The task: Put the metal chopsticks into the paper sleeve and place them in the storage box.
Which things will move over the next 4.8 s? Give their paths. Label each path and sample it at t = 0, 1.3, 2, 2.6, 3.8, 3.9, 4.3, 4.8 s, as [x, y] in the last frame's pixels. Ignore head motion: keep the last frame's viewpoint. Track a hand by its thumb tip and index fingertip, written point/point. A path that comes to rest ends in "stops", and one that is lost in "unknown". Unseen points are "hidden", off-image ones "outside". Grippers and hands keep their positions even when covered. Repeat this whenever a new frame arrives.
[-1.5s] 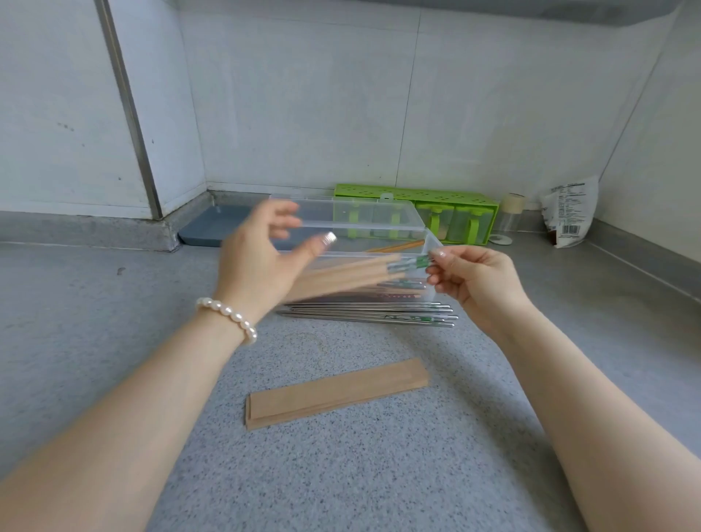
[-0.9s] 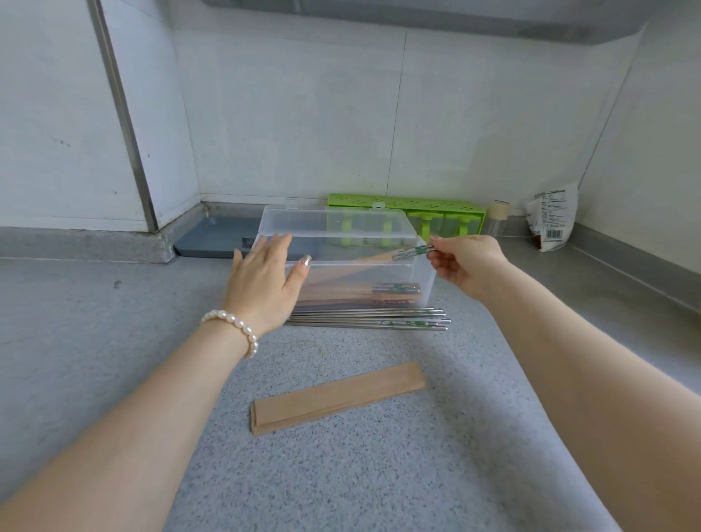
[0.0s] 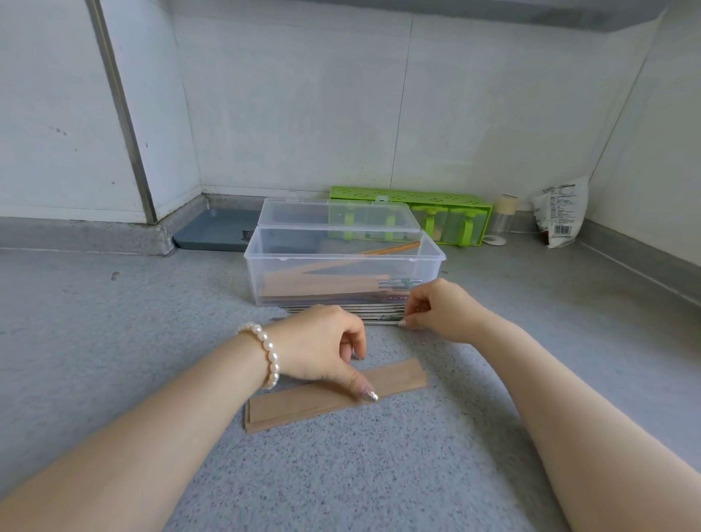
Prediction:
brown paper sleeve: [335, 394] [331, 340] [344, 316] [347, 313] [322, 290] [324, 290] [327, 296] [296, 341]
plain metal chopstick: [367, 322] [357, 263] [354, 248] [356, 249] [396, 277] [398, 280] [414, 287] [384, 309]
left hand: [377, 398]/[365, 356] [380, 335]/[372, 314] [384, 337]/[380, 307] [383, 334]/[382, 311] [345, 303]/[337, 283] [346, 303]/[339, 284] [351, 310]/[344, 290] [340, 320]/[348, 305]
right hand: [399, 324]/[410, 319] [381, 317]/[399, 328] [381, 321]/[406, 320] [370, 315]/[382, 321] [459, 262]/[474, 283] [467, 264]/[476, 286] [458, 267]/[472, 289] [445, 272]/[469, 290]

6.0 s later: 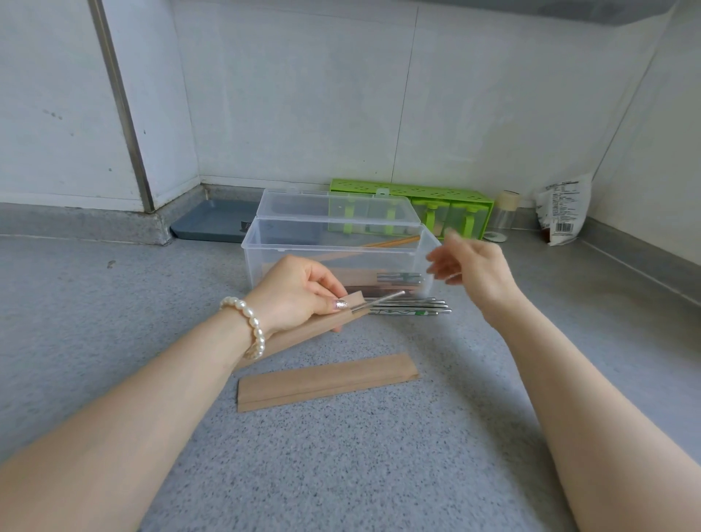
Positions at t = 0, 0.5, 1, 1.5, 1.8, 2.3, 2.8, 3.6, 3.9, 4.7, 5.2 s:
brown paper sleeve: [300, 332] [287, 322] [286, 329] [286, 337] stops
plain metal chopstick: [356, 308] [336, 297] [338, 306] [337, 315] [337, 320] [340, 318] [338, 313] [349, 316] [351, 316] [356, 310] [348, 305]
plain metal chopstick: hidden hidden hidden hidden hidden [372, 305] [380, 288] [430, 279] [425, 285] [421, 279] [354, 297]
left hand: [342, 305]/[345, 302] [321, 296]/[326, 292] [326, 303]/[329, 298] [328, 310]/[329, 308] [327, 310]/[326, 314] [333, 325]/[331, 322] [335, 315]/[329, 317] [338, 330]/[337, 325] [340, 330]/[339, 322] [346, 332]/[341, 321] [342, 324]/[337, 318]
right hand: [445, 232]/[426, 261] [438, 296]/[424, 291] [430, 318]/[430, 314] [429, 307]/[432, 308] [430, 306]/[434, 302] [430, 310]/[434, 304] [437, 268]/[440, 275] [514, 227]/[508, 248] [498, 230]/[491, 248] [487, 231]/[480, 246] [407, 252]/[392, 274]

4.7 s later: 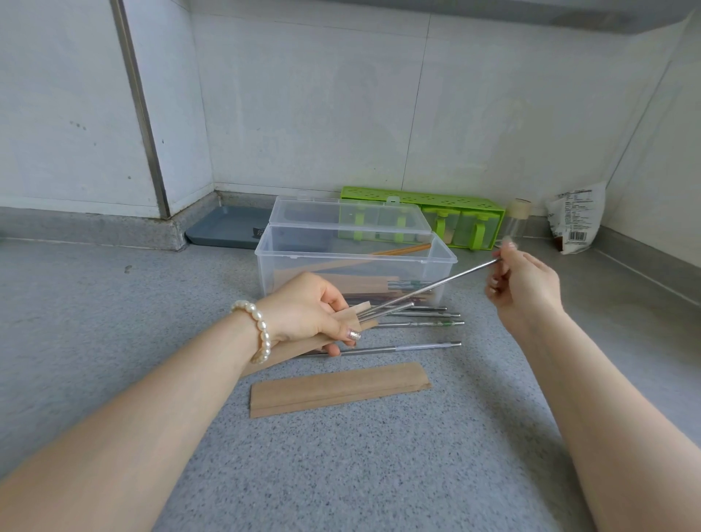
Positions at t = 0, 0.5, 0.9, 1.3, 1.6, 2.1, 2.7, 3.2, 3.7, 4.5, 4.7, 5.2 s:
brown paper sleeve: [301, 346] [299, 345] [299, 348] [306, 344] [372, 242] [354, 252] [333, 278] [333, 278] [333, 278] hidden hidden hidden
brown paper sleeve: [340, 389] [340, 389] [340, 389] [340, 389] [340, 389] [340, 389] [340, 389] [340, 389] [341, 395] [331, 366] [326, 372] [326, 373]
plain metal chopstick: [367, 318] [360, 313] [362, 317] [368, 307] [404, 245] [380, 248] hidden hidden hidden hidden hidden hidden
plain metal chopstick: [432, 287] [365, 304] [362, 312] [367, 303] [404, 240] [380, 244] hidden hidden hidden hidden hidden hidden
green-patterned metal chopstick: [375, 350] [375, 350] [375, 350] [375, 350] [375, 350] [375, 350] [375, 350] [384, 351] [388, 283] [375, 277] [376, 264] [356, 280]
left hand: [357, 339]/[352, 328] [353, 332]/[348, 325] [352, 337]/[350, 332] [366, 323]/[361, 317] [272, 193]/[272, 193] [324, 245]/[325, 266] [363, 332]/[348, 326] [394, 373]/[376, 354] [402, 394]/[395, 363] [387, 340]/[378, 341] [394, 346]/[378, 340] [401, 355]/[386, 362]
right hand: [499, 240]/[491, 255] [418, 260]/[402, 282] [402, 289]/[391, 313] [402, 283]/[396, 287] [484, 238]/[480, 237] [437, 216]/[433, 225] [412, 268]/[413, 269] [398, 353]/[405, 345] [417, 302]/[423, 303] [401, 335]/[423, 338] [401, 329]/[414, 331] [392, 343]/[416, 348]

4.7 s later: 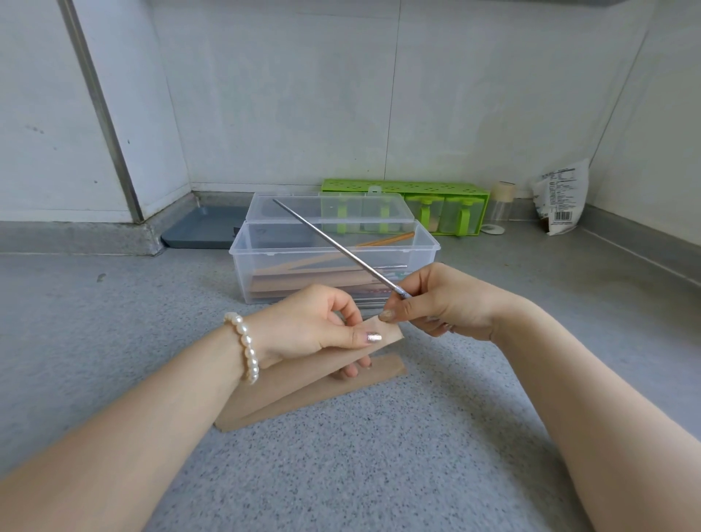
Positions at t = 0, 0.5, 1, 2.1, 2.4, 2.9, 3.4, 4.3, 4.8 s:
brown paper sleeve: [307, 371] [306, 372] [305, 371] [308, 351] [342, 315] [319, 297] [320, 298] [298, 335] [315, 332]
green-patterned metal chopstick: [350, 256] [330, 273] [342, 255] [364, 231] [360, 227] [394, 257] [405, 275] [378, 303] [346, 320]
left hand: [377, 339]/[361, 334] [383, 348]/[369, 356] [378, 360]/[369, 355] [388, 337]/[375, 318] [374, 334]/[370, 309] [337, 309]/[338, 291] [327, 311]/[323, 302] [339, 301]/[342, 316] [346, 302]/[344, 321]
right hand: [384, 322]/[397, 323] [375, 337]/[399, 340] [380, 339]/[398, 337] [383, 310]/[379, 304] [382, 296]/[370, 287] [423, 241]/[446, 277] [442, 248]/[472, 274] [430, 265]/[465, 280] [369, 262]/[342, 265]

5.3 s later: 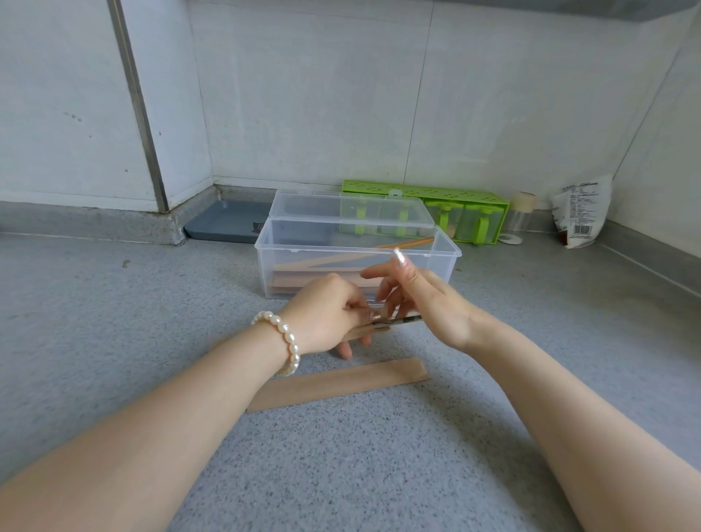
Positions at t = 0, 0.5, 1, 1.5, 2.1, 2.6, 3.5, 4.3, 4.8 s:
brown paper sleeve: [346, 335] [341, 328] [320, 329] [306, 344] [299, 342] [300, 344] [303, 347] [327, 335] [374, 257]
green-patterned metal chopstick: [375, 325] [368, 318] [362, 313] [365, 325] [359, 321] [363, 323] [367, 323] [366, 314] [403, 255]
green-patterned metal chopstick: [388, 319] [388, 319] [388, 319] [390, 319] [409, 255] [441, 288] [366, 314] [365, 308] [403, 247]
left hand: [373, 308]/[370, 328] [371, 302]/[369, 318] [361, 297]/[358, 312] [358, 333]/[357, 329] [355, 325]/[352, 318] [355, 334]/[352, 324] [366, 333]/[363, 325] [356, 309]/[354, 314] [312, 214]/[311, 213]
right hand: [393, 245]/[356, 275] [406, 300]/[416, 321] [435, 289]/[436, 293] [420, 319]/[426, 316] [483, 230]/[493, 248] [524, 220]/[510, 256] [400, 264]/[390, 329] [427, 259]/[435, 267] [477, 226]/[478, 229]

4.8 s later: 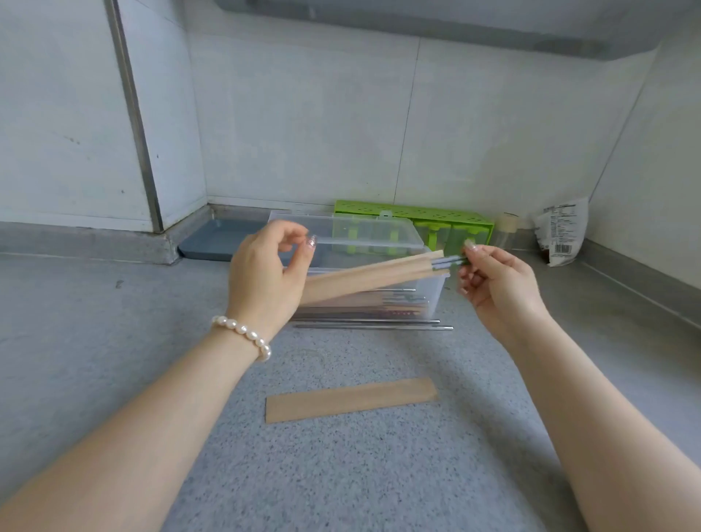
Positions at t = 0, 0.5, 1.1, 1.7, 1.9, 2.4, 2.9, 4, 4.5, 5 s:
brown paper sleeve: [367, 279] [342, 274] [330, 283] stops
brown paper sleeve: [352, 399] [352, 399] [352, 398] [350, 398] [349, 393] [334, 366] [320, 374] [347, 322] [354, 328] [356, 327]
green-patterned metal chopstick: [394, 275] [368, 270] hidden hidden hidden hidden hidden hidden hidden hidden
green-patterned metal chopstick: [394, 270] [368, 265] hidden hidden hidden hidden hidden hidden hidden hidden
plain metal chopstick: [375, 327] [375, 327] [370, 325] [360, 313] [385, 284] [385, 273] [381, 262] [408, 243] [389, 257] [394, 251]
left hand: [308, 237]/[307, 236] [364, 339]/[344, 341] [376, 402]/[362, 370] [382, 404]/[368, 364] [378, 403]/[370, 376] [370, 360]/[367, 348] [369, 342]/[366, 338] [390, 354]/[375, 307] [388, 349]/[387, 317] [390, 349]/[393, 316]
right hand: [464, 248]/[465, 251] [424, 234]/[428, 247] [406, 321]/[410, 323] [407, 313]/[409, 316] [393, 320]/[402, 314] [398, 344]/[399, 348] [388, 345]/[391, 334] [396, 325]/[415, 323] [389, 334]/[410, 329] [387, 330]/[407, 331]

